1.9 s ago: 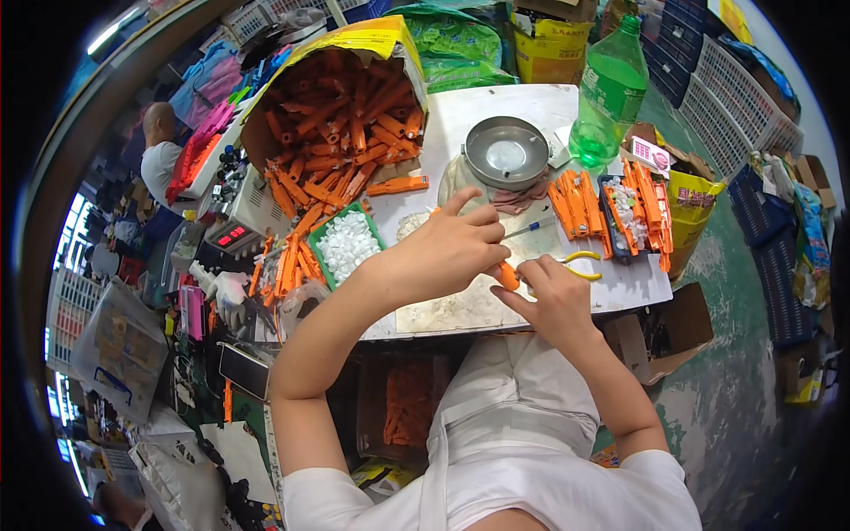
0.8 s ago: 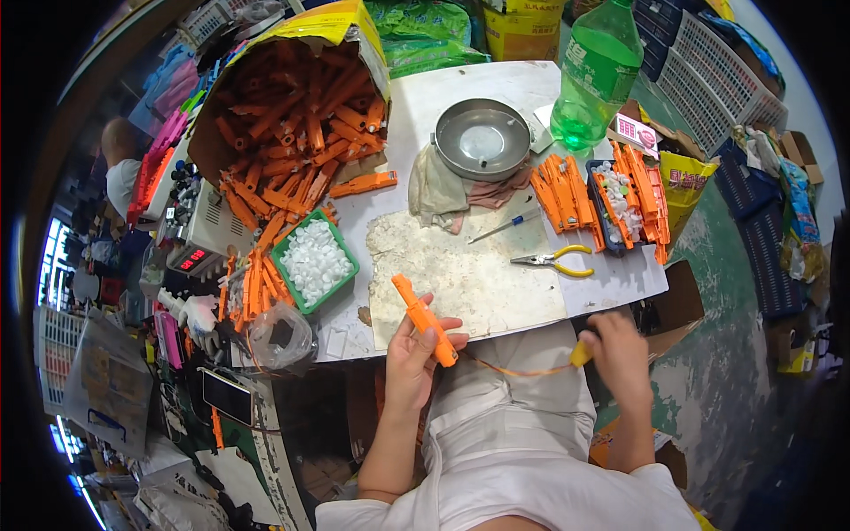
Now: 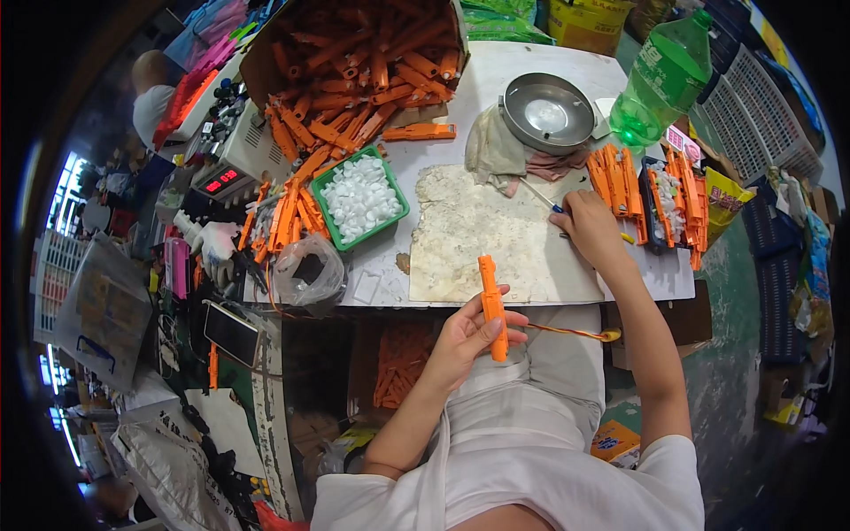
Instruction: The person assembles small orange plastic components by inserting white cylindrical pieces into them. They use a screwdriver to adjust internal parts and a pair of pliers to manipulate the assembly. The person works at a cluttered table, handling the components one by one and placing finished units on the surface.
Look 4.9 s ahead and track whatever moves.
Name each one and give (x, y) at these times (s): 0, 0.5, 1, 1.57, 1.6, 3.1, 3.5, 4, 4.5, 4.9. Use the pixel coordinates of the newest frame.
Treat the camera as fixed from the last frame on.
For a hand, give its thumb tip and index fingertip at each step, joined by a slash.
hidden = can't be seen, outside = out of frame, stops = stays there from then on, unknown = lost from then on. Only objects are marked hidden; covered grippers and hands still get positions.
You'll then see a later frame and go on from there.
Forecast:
orange plastic component body: (493, 308) (491, 312) (498, 327) (506, 313) (506, 314) (504, 306) (496, 301) (505, 302) (467, 280) (468, 282)
small blue-collared screwdriver: (552, 206) (539, 289) (549, 298) (554, 315) (553, 315) (545, 331) (546, 295) (544, 248) (520, 277) (529, 283)
left hand: (500, 319)/(503, 288) (501, 325)/(501, 293) (507, 346)/(512, 312) (516, 331)/(514, 293) (517, 331)/(515, 294) (511, 317)/(511, 288) (502, 306)/(510, 287) (501, 317)/(492, 276) (460, 291)/(465, 264) (463, 295)/(467, 267)
right hand: (557, 214)/(569, 205) (556, 302)/(548, 293) (566, 313)/(556, 302) (571, 325)/(561, 318) (571, 324)/(560, 318) (563, 342)/(553, 338) (573, 326)/(568, 305) (544, 264)/(536, 265) (544, 299)/(537, 273) (552, 297)/(543, 279)

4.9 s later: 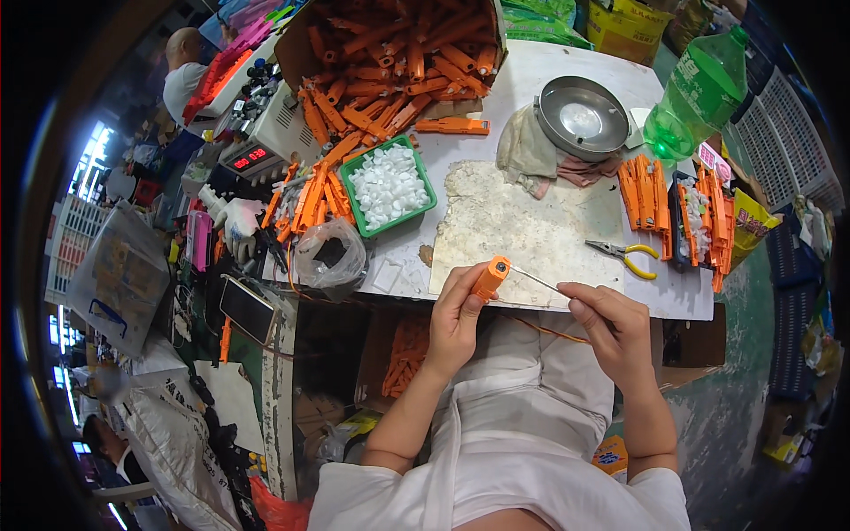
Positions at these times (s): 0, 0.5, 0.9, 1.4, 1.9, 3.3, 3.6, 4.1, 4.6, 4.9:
orange plastic component body: (489, 280) (489, 283) (492, 287) (491, 294) (488, 291) (494, 292) (495, 289) (503, 309) (513, 319) (513, 303)
small blue-collared screwdriver: (550, 287) (552, 294) (554, 296) (545, 310) (541, 305) (543, 318) (548, 311) (545, 325) (555, 330) (556, 325)
left hand: (482, 293)/(489, 266) (480, 294)/(485, 265) (482, 296)/(490, 269) (479, 302)/(490, 278) (478, 298)/(487, 277) (480, 304)/(491, 278) (487, 303)/(493, 278) (511, 319)/(508, 282) (522, 330)/(521, 291) (522, 311)/(517, 278)
right hand: (571, 304)/(565, 285) (575, 308)/(567, 290) (577, 311)/(568, 298) (560, 328)/(552, 310) (561, 319)/(548, 309) (557, 330)/(550, 312) (563, 329)/(556, 311) (565, 334)/(553, 323) (570, 342)/(560, 330) (572, 346)/(569, 324)

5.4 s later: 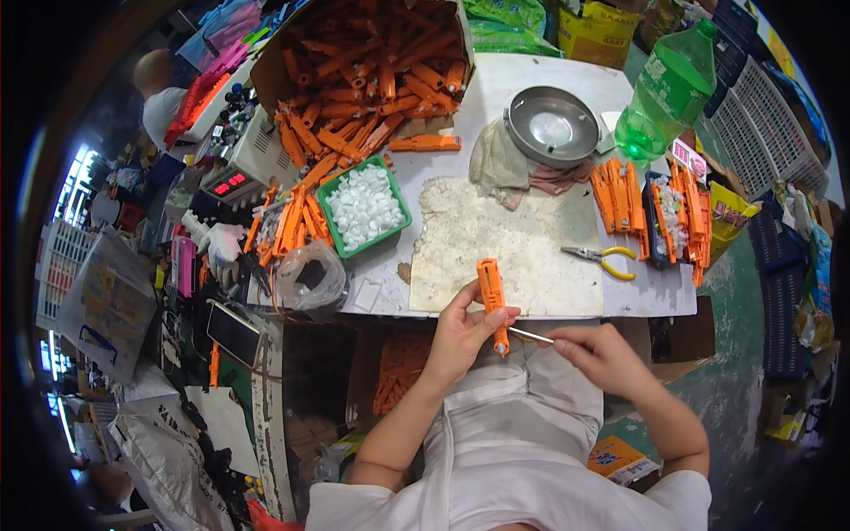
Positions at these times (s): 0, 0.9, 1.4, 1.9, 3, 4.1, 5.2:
orange plastic component body: (494, 304) (491, 299) (479, 276) (501, 287) (507, 296) (501, 297) (499, 291)
small blue-collared screwdriver: (545, 340) (542, 336) (558, 248) (562, 260) stops
left hand: (504, 310)/(496, 279) (499, 307)/(492, 274) (477, 278)/(470, 250) (448, 296)/(416, 259) (474, 311)/(472, 288) (483, 300)/(485, 285) (481, 245)/(482, 231)
right hand: (557, 348)/(549, 343) (552, 342)/(544, 341) (567, 270)/(567, 247) (518, 299)/(512, 272) (537, 299)/(539, 287) (499, 313)/(506, 287) (530, 320)/(538, 307)

